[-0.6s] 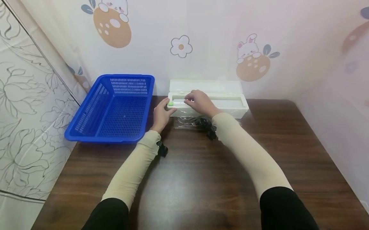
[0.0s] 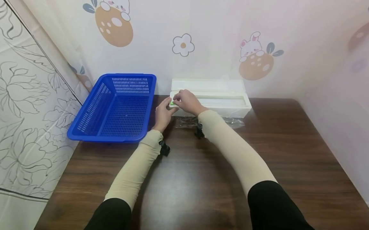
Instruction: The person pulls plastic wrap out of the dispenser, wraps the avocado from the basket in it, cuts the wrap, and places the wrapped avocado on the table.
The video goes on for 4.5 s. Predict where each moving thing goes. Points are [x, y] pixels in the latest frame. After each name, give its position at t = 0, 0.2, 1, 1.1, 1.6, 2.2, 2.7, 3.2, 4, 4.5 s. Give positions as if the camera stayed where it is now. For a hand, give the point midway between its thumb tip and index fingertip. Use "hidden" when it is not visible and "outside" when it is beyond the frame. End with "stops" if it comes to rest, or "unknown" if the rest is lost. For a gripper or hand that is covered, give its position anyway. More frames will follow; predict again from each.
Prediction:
small green slide cutter: [172, 103] [172, 104] [172, 105] [174, 104] [182, 103] [188, 103] [185, 104] [186, 104] [210, 105] [211, 105]
right hand: [179, 101] [178, 102] [179, 103] [180, 103] [186, 103] [193, 104] [191, 103] [192, 103] [216, 103] [217, 104]

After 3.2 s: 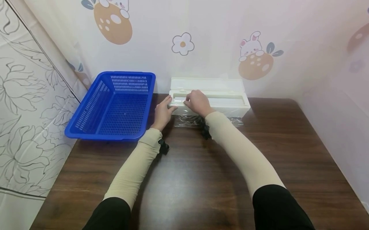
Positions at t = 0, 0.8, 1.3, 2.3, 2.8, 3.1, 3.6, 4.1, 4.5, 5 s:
small green slide cutter: [186, 103] [209, 104] [210, 104] [230, 105] [230, 105] [242, 105] [242, 105] [246, 105] stops
right hand: [192, 102] [216, 103] [216, 103] [238, 106] [241, 106] [250, 106] [254, 107] [253, 103] [253, 103] [259, 105]

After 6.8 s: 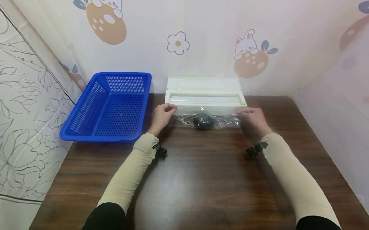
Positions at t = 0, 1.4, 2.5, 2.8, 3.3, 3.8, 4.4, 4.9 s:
clear plastic wrap sheet: [206, 118] [206, 124] [207, 123] [207, 123] [207, 125] [206, 121] [205, 119] [205, 118]
left hand: [182, 108] [182, 121] [183, 119] [183, 118] [185, 120] [193, 121] [199, 116] [196, 112]
right hand: [244, 114] [248, 121] [245, 122] [244, 122] [242, 125] [234, 122] [221, 118] [217, 115]

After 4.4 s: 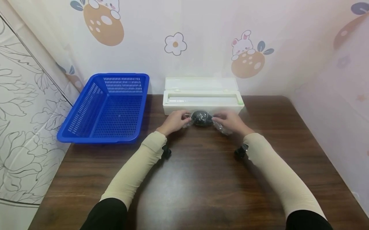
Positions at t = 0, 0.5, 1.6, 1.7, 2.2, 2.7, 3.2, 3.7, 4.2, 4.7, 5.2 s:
left hand: [197, 116] [194, 112] [202, 123] [202, 124] [195, 128] [197, 124] [207, 119] [205, 118] [206, 118] [204, 120] [206, 116]
right hand: [218, 118] [215, 115] [212, 125] [213, 126] [217, 126] [219, 125] [207, 120] [209, 120] [204, 121] stops

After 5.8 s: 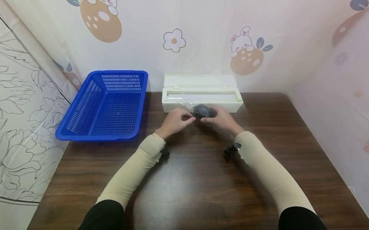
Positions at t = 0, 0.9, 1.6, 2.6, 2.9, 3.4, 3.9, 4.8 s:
dark green avocado: [204, 112] [201, 108] [197, 111] [196, 117] [197, 118] [199, 117] [198, 120] [199, 121]
clear plastic wrap sheet: [204, 113] [202, 112] [198, 115] [197, 120] [198, 122] stops
left hand: [200, 118] [200, 111] [198, 110] [196, 114] [199, 116] [199, 114] [201, 117] [201, 118]

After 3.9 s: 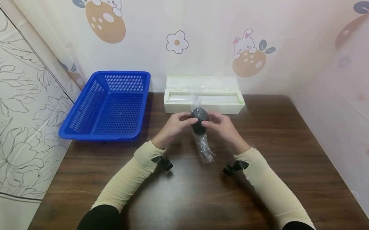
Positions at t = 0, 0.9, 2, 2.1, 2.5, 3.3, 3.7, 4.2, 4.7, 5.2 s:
dark green avocado: [199, 121] [200, 123] [199, 130] [199, 131] [198, 135] [197, 138] [199, 139] [199, 142] [200, 139] [201, 131]
clear plastic wrap sheet: [200, 124] [200, 125] [200, 133] [200, 134] [199, 138] [199, 142] [200, 142] [201, 145] [203, 144] [203, 140]
left hand: [202, 118] [202, 119] [193, 95] [195, 94] [197, 102] [199, 102] [195, 107] [198, 108] [201, 114] [204, 118]
right hand: [208, 118] [208, 120] [206, 127] [206, 127] [205, 131] [203, 136] [207, 137] [207, 142] [208, 140] [208, 129]

